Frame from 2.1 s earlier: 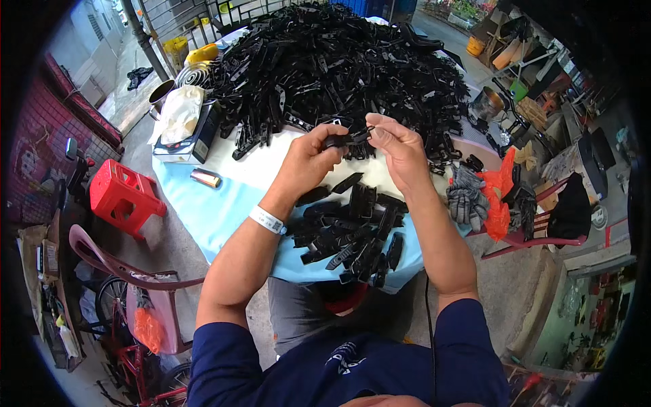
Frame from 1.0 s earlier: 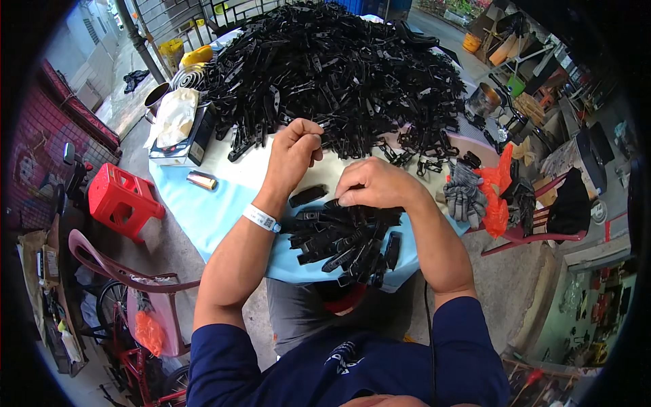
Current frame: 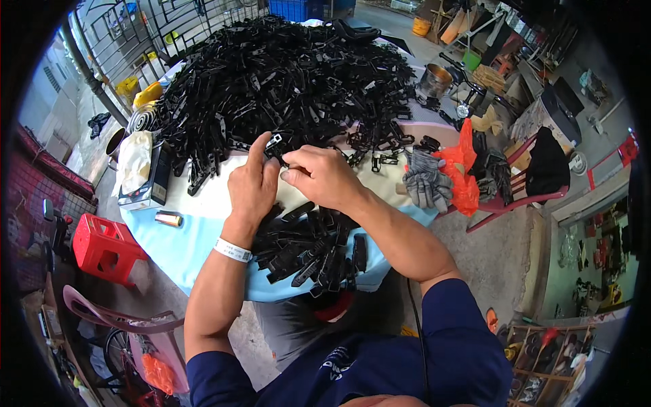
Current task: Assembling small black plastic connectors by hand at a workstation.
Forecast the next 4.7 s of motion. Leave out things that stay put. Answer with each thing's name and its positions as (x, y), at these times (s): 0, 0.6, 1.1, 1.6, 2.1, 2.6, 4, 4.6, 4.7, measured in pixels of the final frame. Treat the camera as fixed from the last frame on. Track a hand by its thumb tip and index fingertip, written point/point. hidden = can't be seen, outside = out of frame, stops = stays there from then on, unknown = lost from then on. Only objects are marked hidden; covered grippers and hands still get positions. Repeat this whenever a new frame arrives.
black plastic connector body: (275, 157) (287, 168) (281, 164) (280, 168) (280, 163) (279, 160) (295, 163) (298, 208) (298, 208)
small black plastic clip: hidden (398, 126) (308, 127) (302, 149) (297, 153) (295, 153) (304, 156) hidden hidden
left hand: (272, 161)/(265, 134) (284, 170)/(288, 168) (290, 175)/(290, 157) (284, 178)/(276, 166) (287, 173)/(280, 160) (285, 170)/(273, 157) (272, 161)/(277, 135) (251, 170)/(253, 158) (248, 164)/(251, 148)
right hand: (287, 175)/(287, 159) (395, 133)/(402, 120) (311, 137)/(303, 124) (306, 151)/(301, 141) (304, 152)/(300, 144) (302, 153)/(300, 143) (305, 154)/(298, 140) (310, 168)/(304, 163) (307, 173)/(299, 169)

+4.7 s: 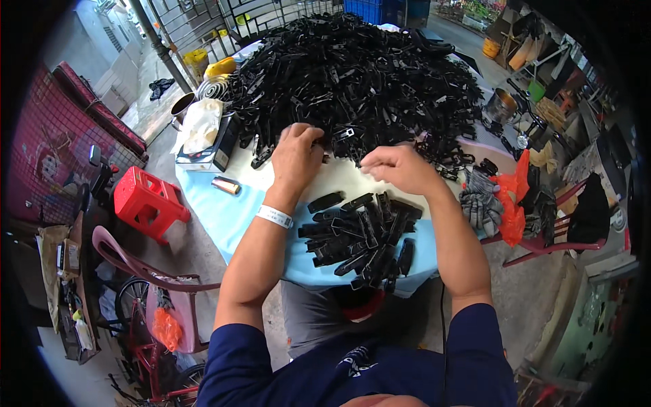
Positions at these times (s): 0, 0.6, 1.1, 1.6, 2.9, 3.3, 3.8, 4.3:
black plastic connector body: hidden (327, 177) (327, 177) (333, 157) (342, 153) (347, 157) (346, 151) (331, 150)
small black plastic clip: hidden hidden hidden (378, 151) (363, 147) (361, 149) hidden hidden
left hand: (315, 151)/(320, 136) (321, 152)/(330, 140) (306, 146)/(314, 138) (329, 167)/(330, 156) (344, 160)/(349, 141) (348, 166)/(351, 142) (344, 159)/(350, 146) (333, 159)/(338, 146)
right hand: (371, 171)/(364, 165) (375, 156)/(369, 142) (390, 147)/(384, 141) (389, 151)/(380, 139) (367, 153)/(361, 147) (367, 148)/(366, 149) (367, 147)/(366, 148) (381, 152)/(383, 136)

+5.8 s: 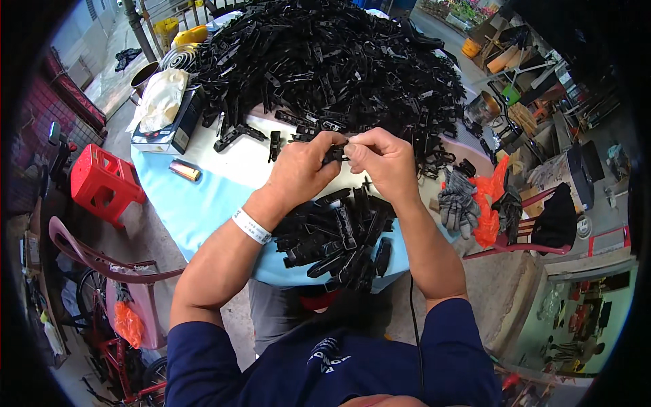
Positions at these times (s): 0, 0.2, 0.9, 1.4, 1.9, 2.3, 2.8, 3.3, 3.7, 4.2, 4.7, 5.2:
black plastic connector body: (335, 154) (336, 156) (344, 201) (334, 195) stops
black plastic connector body: hidden hidden hidden (315, 153) (293, 118) (306, 125) (320, 134) (327, 143) (327, 152) (324, 149) stops
small black plastic clip: hidden hidden hidden hidden (357, 144) (351, 148) (353, 132) (338, 145) hidden hidden hidden hidden
left hand: (336, 164)/(339, 140) (339, 166)/(342, 141) (300, 127)/(308, 116) (311, 160)/(320, 148) (307, 132)/(305, 111) (312, 132)/(311, 131) (322, 149)/(331, 125) (324, 149)/(338, 134) (333, 158)/(338, 156) (327, 153)/(330, 151) stops
right hand: (349, 148)/(349, 145) (348, 150)/(348, 146) (367, 172)/(355, 162) (393, 142)/(389, 130) (367, 146)/(356, 136) (359, 152)/(356, 144) (356, 139)/(354, 133) (346, 155)/(343, 145) (408, 124)/(413, 106) (432, 125)/(438, 109) (429, 120)/(424, 106) (391, 142)/(381, 131)

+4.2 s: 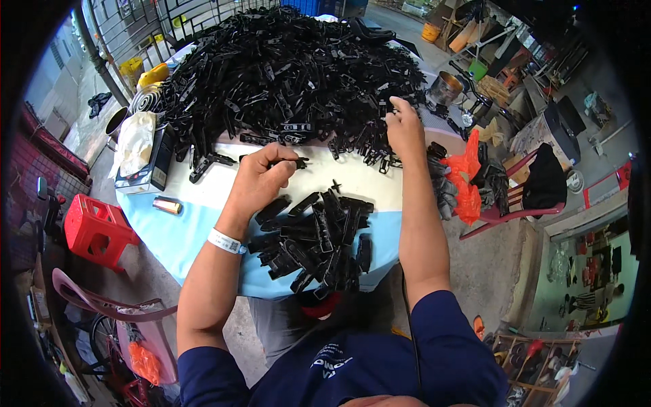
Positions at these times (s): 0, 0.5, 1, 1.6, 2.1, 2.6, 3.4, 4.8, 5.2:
black plastic connector body: (288, 162) (288, 159) (288, 159) (291, 159) (290, 156) (291, 147) hidden hidden hidden
black plastic connector body: (290, 163) (290, 163) (290, 163) (290, 163) (290, 163) (290, 163) (293, 163) (295, 148) (296, 155)
small black plastic clip: hidden hidden (339, 147) (311, 145) (307, 145) (302, 143) hidden hidden hidden
left hand: (291, 165)/(295, 163) (290, 164)/(294, 161) (290, 165)/(294, 159) (298, 172)/(301, 150) (300, 169)/(302, 149) (287, 155)/(290, 137) (289, 170)/(291, 158) (291, 157)/(294, 143) (296, 165)/(299, 141)
right hand: (392, 115)/(396, 99) (387, 112)/(381, 99) (353, 142)/(341, 133) (318, 149)/(320, 140) (314, 150)/(318, 143) (312, 147)/(309, 139) (341, 141)/(342, 133) (324, 134)/(319, 130) (307, 141)/(308, 139)

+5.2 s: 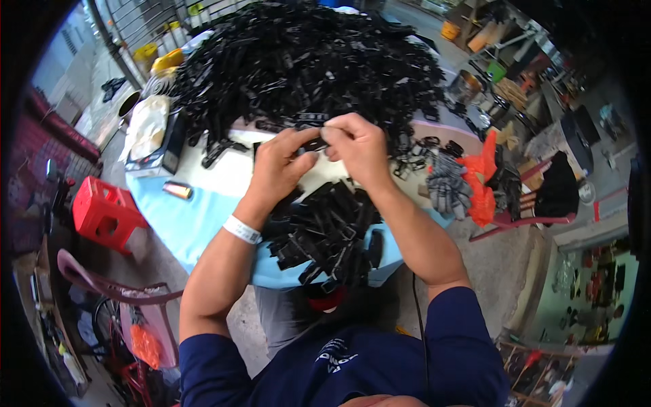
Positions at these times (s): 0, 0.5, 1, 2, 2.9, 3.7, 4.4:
black plastic connector body: (312, 144) (302, 141) (301, 138) (309, 137) (316, 144) hidden hidden
black plastic connector body: (256, 152) (256, 152) (256, 152) (256, 152) (256, 152) (286, 163) (300, 138)
small black plastic clip: hidden hidden (394, 106) (327, 135) (329, 141) hidden hidden
left hand: (312, 155)/(316, 131) (292, 144)/(297, 144) (302, 149)/(302, 132) (305, 148)/(304, 130) (301, 145)/(312, 121) (273, 165)/(286, 150) (303, 151)/(306, 128)
right hand: (325, 132)/(325, 129) (414, 122)/(408, 105) (396, 114)/(395, 91) (331, 132)/(329, 136) (333, 139)/(331, 127) (342, 147)/(337, 139) (333, 129)/(328, 138)

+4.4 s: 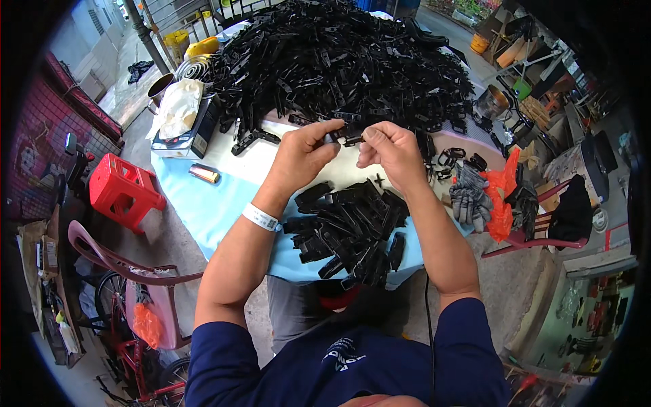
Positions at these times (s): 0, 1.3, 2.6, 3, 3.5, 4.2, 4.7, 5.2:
black plastic connector body: (334, 135) (334, 143) (336, 144) (348, 143) (365, 194) hidden hidden hidden
black plastic connector body: (269, 137) (269, 137) (269, 137) (269, 137) (276, 140) (338, 168) (335, 145) (339, 138)
small black plastic clip: hidden (371, 133) (355, 145) (359, 140) hidden hidden hidden hidden
small black plastic clip: hidden hidden hidden hidden hidden (377, 143) (362, 136) (353, 133)
left hand: (335, 148)/(340, 126) (326, 141)/(333, 140) (338, 152)/(340, 132) (342, 147)/(346, 132) (267, 127)/(279, 115) (324, 161)/(327, 150) (330, 154)/(333, 137) (337, 147)/(339, 130)
right hand: (367, 130)/(361, 138) (377, 137)/(375, 123) (360, 133)/(362, 147) (362, 135)/(359, 135) (383, 153)/(371, 149) (393, 137)/(388, 129) (368, 140)/(369, 125) (361, 139)/(361, 131)

